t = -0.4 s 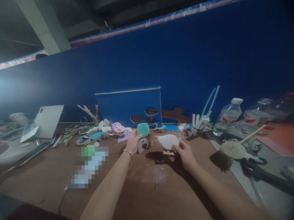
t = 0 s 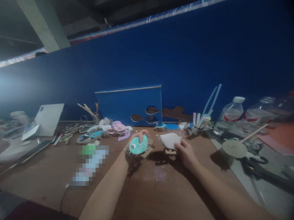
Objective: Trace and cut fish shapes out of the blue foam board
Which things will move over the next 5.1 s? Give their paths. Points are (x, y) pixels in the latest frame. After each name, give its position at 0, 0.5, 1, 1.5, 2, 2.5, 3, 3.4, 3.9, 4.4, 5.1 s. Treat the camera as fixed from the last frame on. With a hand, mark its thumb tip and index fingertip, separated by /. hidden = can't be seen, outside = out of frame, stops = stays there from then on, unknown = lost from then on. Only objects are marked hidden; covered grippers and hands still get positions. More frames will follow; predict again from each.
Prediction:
stack of foam animal cutouts: (170, 142) (164, 170) (166, 145) (176, 139) (170, 140) (162, 138) (163, 139) (166, 143) (174, 140) (167, 147) (173, 141)
mint green foam cutout: (145, 137) (148, 152) (165, 133) (152, 131) (163, 140) hidden hidden hidden hidden hidden hidden
white foam cutout with wing hole: (146, 161) (146, 161) (146, 161) (146, 161) (146, 161) (146, 161) (146, 161) (146, 161) (146, 161) (152, 164) (159, 143)
right hand: (175, 143)/(174, 139) (171, 164)/(160, 159) (171, 146)/(168, 143) (179, 140)/(182, 139) (170, 144)/(173, 142) (168, 150)/(167, 140) (164, 153)/(171, 136) (168, 146)/(171, 137) (174, 142)/(175, 139) (168, 150)/(168, 143) (177, 142)/(174, 139)

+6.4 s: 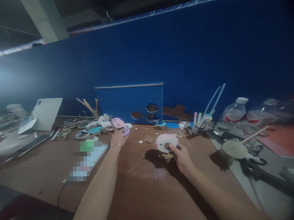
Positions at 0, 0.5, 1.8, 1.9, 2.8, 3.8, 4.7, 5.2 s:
stack of foam animal cutouts: (167, 144) (168, 142) (170, 137) (169, 138) (168, 139) stops
purple foam cutout with wing hole: (126, 131) hidden (162, 140) (163, 142) (168, 142) (168, 148) (167, 146) (168, 142)
right hand: (170, 145)/(169, 142) (171, 144)/(170, 142) (174, 143)/(174, 135) (173, 145)/(172, 137) (180, 139)/(175, 132) (168, 149)/(178, 130) (167, 150)/(171, 135) (167, 145)/(170, 138)

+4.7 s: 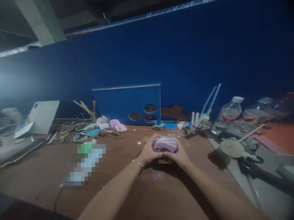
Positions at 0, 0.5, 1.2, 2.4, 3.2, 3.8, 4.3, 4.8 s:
stack of foam animal cutouts: (165, 144) (166, 142) (171, 138) (184, 129) (181, 134) (187, 129) (179, 133) (169, 143)
purple foam cutout with wing hole: (165, 147) (166, 144) (174, 140) (189, 129) (184, 135) (191, 130) (182, 134) (172, 144)
lilac-pink foam cutout: (115, 123) (115, 123) (160, 127) (155, 138) (159, 138) (160, 141) (160, 143) hidden
left hand: (166, 155)/(160, 136) (125, 132)/(123, 127) (158, 140)/(156, 135) (159, 146)/(156, 131) (159, 139)/(158, 135) (162, 148)/(166, 140) (162, 150)/(160, 138) (164, 141)/(164, 134)
right hand: (165, 151)/(169, 136) (166, 145)/(169, 139) (177, 140)/(172, 138) (190, 133)/(185, 131) (185, 137)/(181, 135) (194, 131)/(188, 130) (182, 136)/(180, 133) (172, 146)/(171, 137)

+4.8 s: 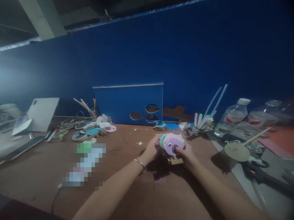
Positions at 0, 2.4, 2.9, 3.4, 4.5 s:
stack of foam animal cutouts: (171, 144) (171, 145) (133, 134) (132, 130) (131, 130)
purple foam cutout with wing hole: (175, 145) (176, 146) (135, 133) (135, 130) (134, 130)
bright green foam cutout: (85, 147) (159, 145) (120, 135) (123, 129) hidden
left hand: (167, 142)/(167, 136) (158, 147)/(161, 146) (117, 137)/(116, 133) (100, 128)/(93, 126) (104, 126)/(98, 124)
right hand: (175, 148)/(174, 138) (179, 147)/(171, 145) (135, 135)/(133, 133) (134, 131)/(134, 129) (133, 131)/(133, 129)

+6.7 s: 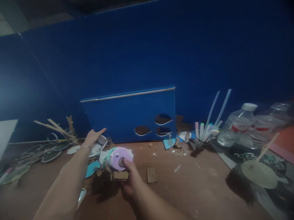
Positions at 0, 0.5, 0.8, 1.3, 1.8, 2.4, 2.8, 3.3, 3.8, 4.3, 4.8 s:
stack of foam animal cutouts: (117, 159) (117, 159) (116, 159) (191, 136) (183, 151) (183, 151) (183, 151) (181, 150) stops
purple foam cutout with wing hole: (122, 159) (121, 159) (121, 158) (198, 134) (188, 150) (187, 150) (188, 150) (186, 149) stops
bright green foam cutout: hidden hidden hidden (175, 135) (170, 150) (170, 151) (170, 151) (170, 149) stops
blue foam board with fish-shaped holes: (131, 118) (137, 120) (141, 122) (141, 122) (141, 122) (141, 122) (141, 122) (141, 122) (141, 122) (141, 122) (145, 123)
square corrugated cardboard scrap: (152, 175) (152, 175) (152, 175) (148, 173) (144, 170) (169, 198) (169, 194) stops
right hand: (124, 161)/(123, 154) (124, 160)/(122, 154) (122, 160)/(121, 151) (197, 139)/(190, 133) (189, 153)/(184, 149) (188, 154)/(182, 149) (191, 154)/(183, 149) (189, 152)/(183, 148) (188, 152)/(182, 148) stops

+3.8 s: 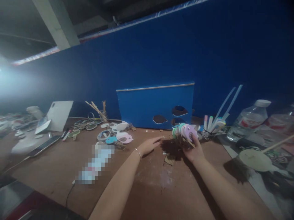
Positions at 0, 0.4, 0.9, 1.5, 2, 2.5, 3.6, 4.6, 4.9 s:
blue foam board with fish-shaped holes: (155, 107) (155, 107) (158, 108) (161, 109) (162, 107) stops
oblong cardboard scrap: hidden hidden hidden hidden (132, 146) (132, 146) (132, 146) (132, 146) (163, 159)
purple leaf-shaped foam piece: hidden hidden hidden (128, 127) (132, 130) (136, 133) stops
pale pink foam cutout: (124, 138) (124, 138) (124, 138) (124, 138) (132, 141) (127, 141) stops
left hand: (157, 141)/(159, 135) (142, 133)/(137, 129) (137, 131)/(135, 130) (136, 135)/(137, 134) (131, 133)/(130, 128) (155, 137)/(156, 136) (146, 150)/(139, 139) (158, 137)/(154, 129) (175, 149)/(180, 145)
right hand: (191, 135)/(187, 132) (191, 135)/(186, 132) (190, 134)/(186, 132) (190, 134)/(187, 131) (190, 134)/(186, 131) (190, 134)/(187, 132) (192, 134)/(187, 132) (191, 134)/(187, 131) (197, 132)/(191, 130)

